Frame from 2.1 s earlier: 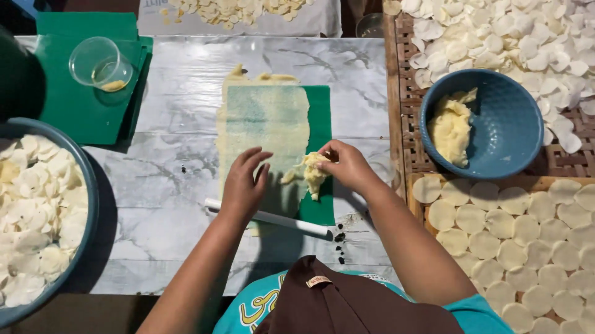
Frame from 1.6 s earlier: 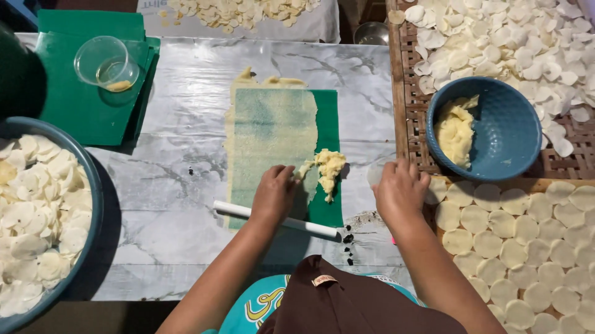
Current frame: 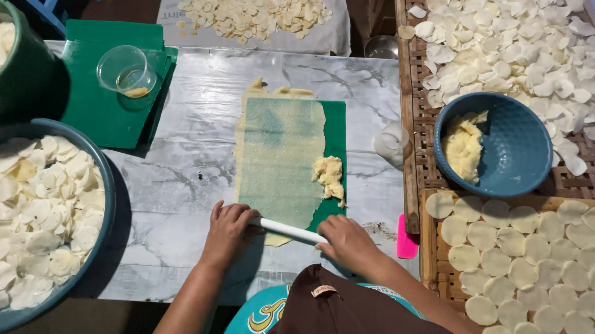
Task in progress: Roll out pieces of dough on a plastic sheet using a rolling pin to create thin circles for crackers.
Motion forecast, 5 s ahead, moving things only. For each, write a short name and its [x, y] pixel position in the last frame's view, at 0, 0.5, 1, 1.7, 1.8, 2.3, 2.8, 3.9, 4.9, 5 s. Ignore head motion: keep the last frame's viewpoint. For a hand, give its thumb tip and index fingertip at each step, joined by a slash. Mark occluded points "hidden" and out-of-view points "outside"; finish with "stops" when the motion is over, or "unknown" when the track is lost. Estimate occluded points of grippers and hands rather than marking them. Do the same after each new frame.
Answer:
white rolling pin: [283, 229] [312, 161] [304, 145] [309, 157] [307, 154] [307, 153] [304, 163] [304, 162] [309, 146] [307, 145]
left hand: [259, 231]/[258, 215] [280, 160]/[282, 148] [277, 129]/[277, 111] [283, 133]/[282, 114] [285, 121]/[280, 103] [282, 123]/[277, 104] [275, 152]/[278, 142] [281, 136]/[279, 120] [280, 133]/[280, 126] [279, 111]/[278, 102]
right hand: [319, 248]/[321, 236] [347, 167]/[345, 154] [313, 135]/[326, 113] [321, 145]/[338, 128] [319, 134]/[335, 119] [318, 132]/[330, 113] [323, 161]/[321, 147] [316, 145]/[329, 127] [340, 142]/[330, 128] [333, 124]/[327, 111]

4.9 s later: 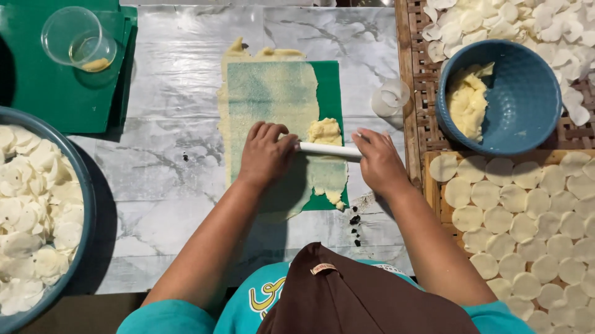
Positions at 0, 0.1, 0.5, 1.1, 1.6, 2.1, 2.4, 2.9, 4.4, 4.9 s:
white rolling pin: [324, 149] [321, 150] [316, 165] [316, 181] [313, 203] [318, 195] [317, 191] [316, 162] [317, 178] [319, 183]
left hand: [296, 147]/[295, 138] [294, 122]/[293, 112] [292, 150]/[284, 124] [290, 160]/[280, 131] [280, 205]/[286, 196] [290, 191]/[283, 167] [292, 181]/[284, 157] [280, 164]/[284, 155] [288, 159]/[274, 132] [289, 152]/[270, 127]
right hand: [366, 153]/[353, 137] [357, 133]/[350, 117] [337, 163]/[352, 137] [338, 170]/[349, 144] [358, 213]/[347, 198] [344, 193]/[352, 168] [340, 183]/[348, 156] [353, 169]/[346, 155] [342, 169]/[356, 146] [346, 159]/[357, 134]

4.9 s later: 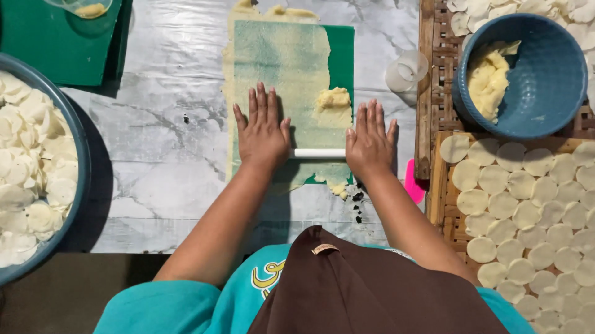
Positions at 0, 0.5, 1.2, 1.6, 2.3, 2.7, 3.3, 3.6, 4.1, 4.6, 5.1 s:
white rolling pin: [318, 153] [316, 181] [314, 154] [311, 122] [311, 152] [311, 152] [302, 180] [297, 195] [307, 156] [305, 116] [300, 135]
left hand: [290, 118]/[271, 90] [284, 177]/[273, 149] [270, 157]/[281, 144] [272, 120]/[279, 111] [284, 151]/[273, 124] [311, 125]/[302, 97] [302, 185]/[295, 157] [285, 200]/[291, 187] [296, 164]/[290, 137] [299, 79]/[286, 51] [283, 136]/[288, 125]
right hand: [347, 130]/[361, 106] [345, 183]/[348, 158] [363, 163]/[354, 149] [357, 130]/[349, 116] [341, 155]/[351, 134] [338, 123]/[352, 94] [330, 182]/[334, 154] [344, 203]/[335, 186] [330, 175]/[346, 144] [321, 99]/[350, 65] [339, 148]/[335, 132]

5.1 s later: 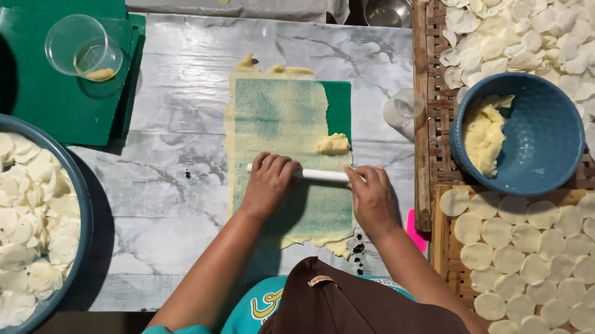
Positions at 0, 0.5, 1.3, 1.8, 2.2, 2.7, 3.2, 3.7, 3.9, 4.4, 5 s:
white rolling pin: [311, 173] [319, 143] [324, 147] [332, 156] [333, 153] [333, 121] [329, 114] [334, 137] [330, 140] [325, 129] [330, 151]
frosted white plastic cup: [403, 109] [403, 109] [403, 109] [403, 109] [403, 109] [403, 109] [403, 109] [403, 109] [403, 109] [403, 109] [408, 98]
left hand: [295, 175]/[299, 165] [306, 141]/[310, 121] [309, 151]/[300, 124] [312, 172]/[308, 141] [299, 150]/[310, 134] [314, 119]/[306, 92] [312, 109]/[303, 89] [307, 140]/[312, 128] [313, 135]/[306, 112] [308, 112]/[295, 85] [303, 154]/[296, 126]
right hand: [350, 185]/[345, 170] [357, 155]/[355, 132] [337, 160]/[360, 130] [347, 176]/[368, 148] [370, 164]/[365, 143] [343, 128]/[363, 97] [348, 108]/[355, 86] [366, 149]/[363, 125] [346, 138]/[362, 110] [337, 124]/[359, 95] [385, 120]/[398, 90]

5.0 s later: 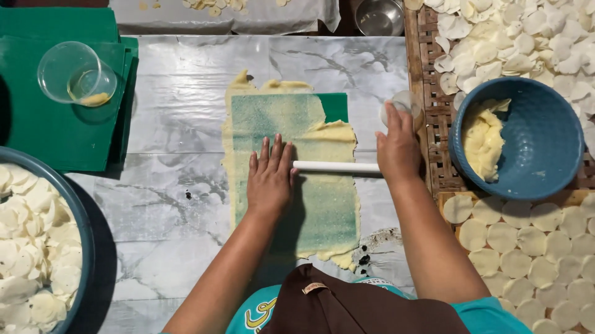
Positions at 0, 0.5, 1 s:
white rolling pin: [324, 167] [322, 156] [327, 147]
frosted white plastic cup: [400, 111] [400, 210] [405, 213]
left hand: [297, 170]/[290, 144] [302, 155]/[293, 127] [309, 154]/[297, 129]
right hand: [378, 134]/[388, 105] [394, 227]/[401, 204] [328, 172]/[357, 141]

